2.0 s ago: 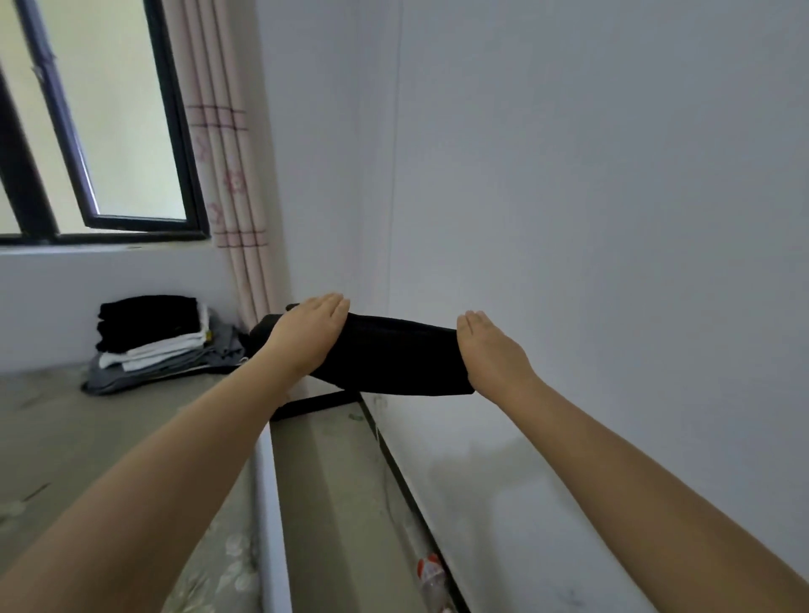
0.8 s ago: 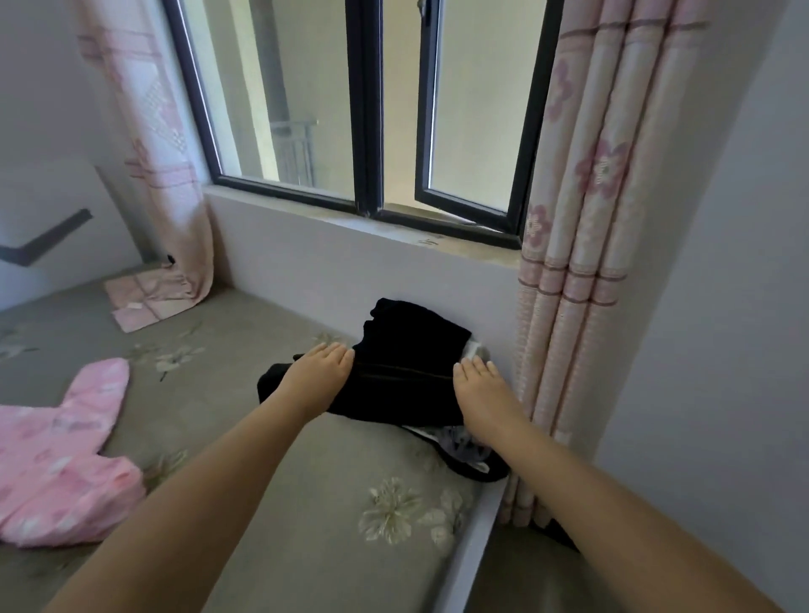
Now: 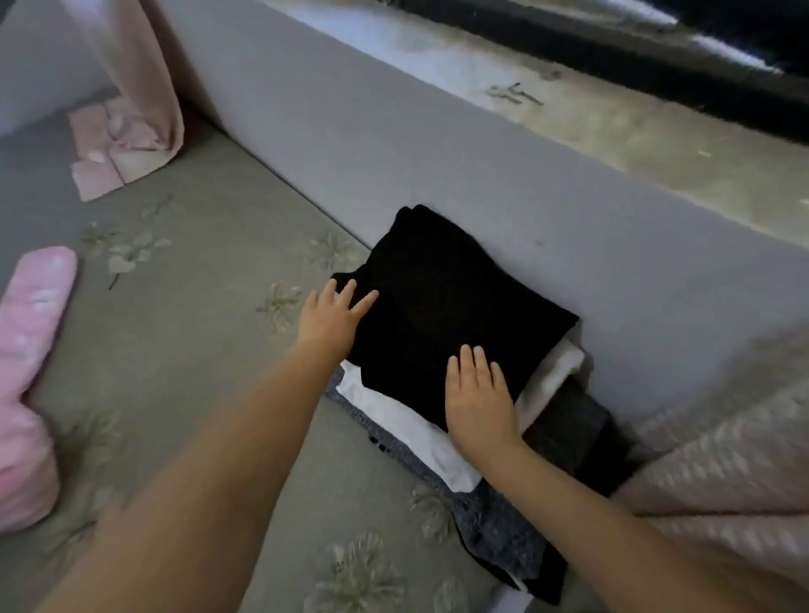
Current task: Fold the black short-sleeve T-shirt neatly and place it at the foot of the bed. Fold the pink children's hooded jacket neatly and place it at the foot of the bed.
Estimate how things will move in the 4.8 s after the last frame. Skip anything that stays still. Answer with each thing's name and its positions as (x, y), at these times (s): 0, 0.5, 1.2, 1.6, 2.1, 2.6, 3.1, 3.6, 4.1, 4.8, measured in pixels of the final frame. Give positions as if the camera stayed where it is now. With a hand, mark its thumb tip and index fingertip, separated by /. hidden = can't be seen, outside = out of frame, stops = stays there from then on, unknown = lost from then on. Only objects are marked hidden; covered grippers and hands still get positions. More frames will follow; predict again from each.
black short-sleeve T-shirt: (449, 316) (451, 298) stops
pink children's hooded jacket: (19, 373) (19, 373) (19, 373) outside (31, 505) (83, 604) outside outside outside outside
left hand: (349, 316)/(374, 277) (274, 393)/(271, 355) outside outside outside outside outside outside unknown
right hand: (449, 413)/(463, 365) (350, 413)/(347, 361) (31, 562)/(20, 512) (5, 521)/(12, 502) outside outside outside outside unknown

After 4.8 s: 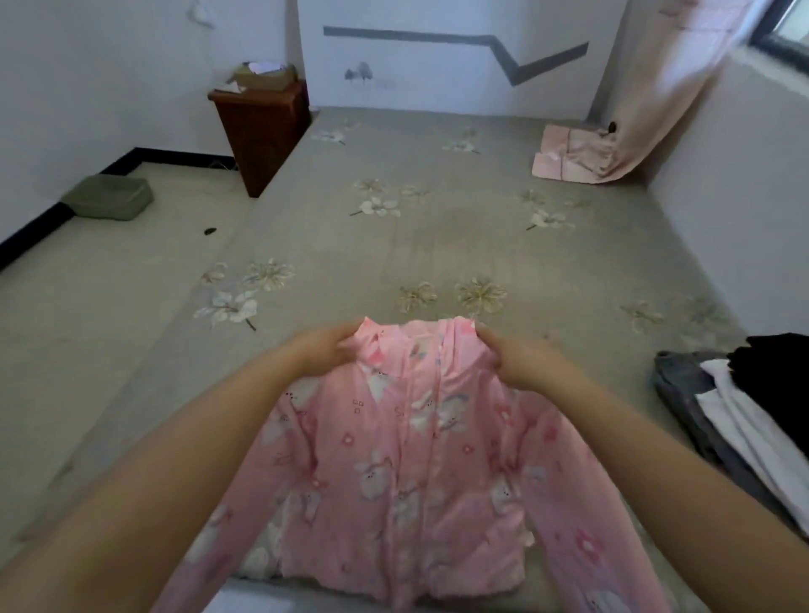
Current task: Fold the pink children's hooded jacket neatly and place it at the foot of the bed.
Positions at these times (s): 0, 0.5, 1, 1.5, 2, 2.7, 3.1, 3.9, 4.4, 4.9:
pink children's hooded jacket: (407, 461) (400, 381) (394, 398) (401, 437) (401, 428) (386, 431) (388, 422) (396, 414) (389, 433) (396, 437)
left hand: (358, 353)/(360, 316) (367, 381)/(365, 357) (356, 447)/(351, 417) (400, 428)/(396, 401) (400, 439)/(395, 409) (275, 385)/(252, 386) (372, 412)/(377, 416) (399, 390)/(384, 358) (324, 356)/(326, 352) (394, 426)/(389, 409)
right hand: (499, 365)/(470, 324) (440, 373)/(440, 349) (468, 455)/(464, 450) (494, 452)/(501, 453) (502, 404)/(509, 399) (408, 449)/(399, 419) (488, 416)/(482, 411) (434, 321)/(433, 311) (448, 412)/(443, 421) (414, 382)/(422, 363)

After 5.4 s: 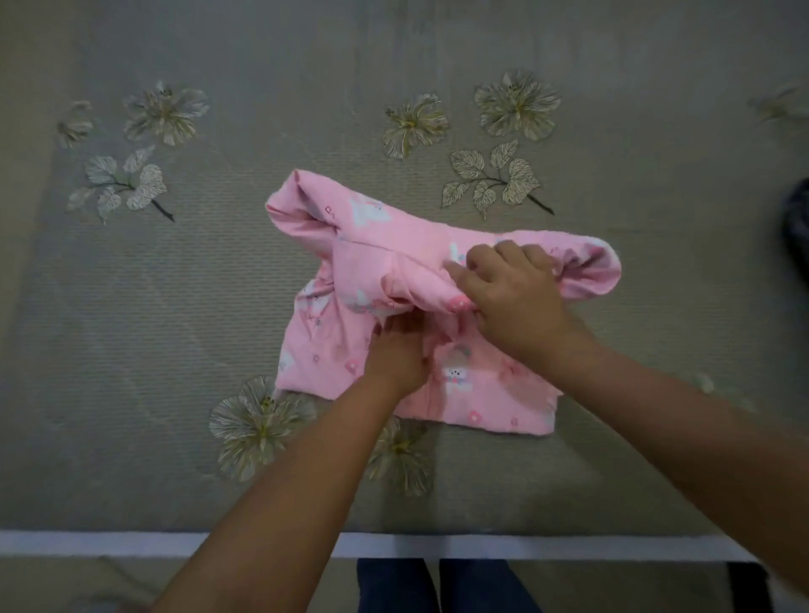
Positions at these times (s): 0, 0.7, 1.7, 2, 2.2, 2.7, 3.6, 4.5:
pink children's hooded jacket: (436, 310) (420, 330) (424, 293) (448, 301) (472, 302) (538, 278) outside outside
left hand: (430, 352)/(425, 307) (377, 402)/(402, 348) (359, 370)/(379, 320) (410, 321)/(410, 294) (421, 319)/(427, 301) (452, 297)/(477, 260) outside outside
right hand: (472, 288)/(456, 272) (449, 439)/(437, 377) (466, 336)/(440, 317) (473, 398)/(457, 337) (504, 354)/(493, 326) (588, 323)/(574, 301) outside outside

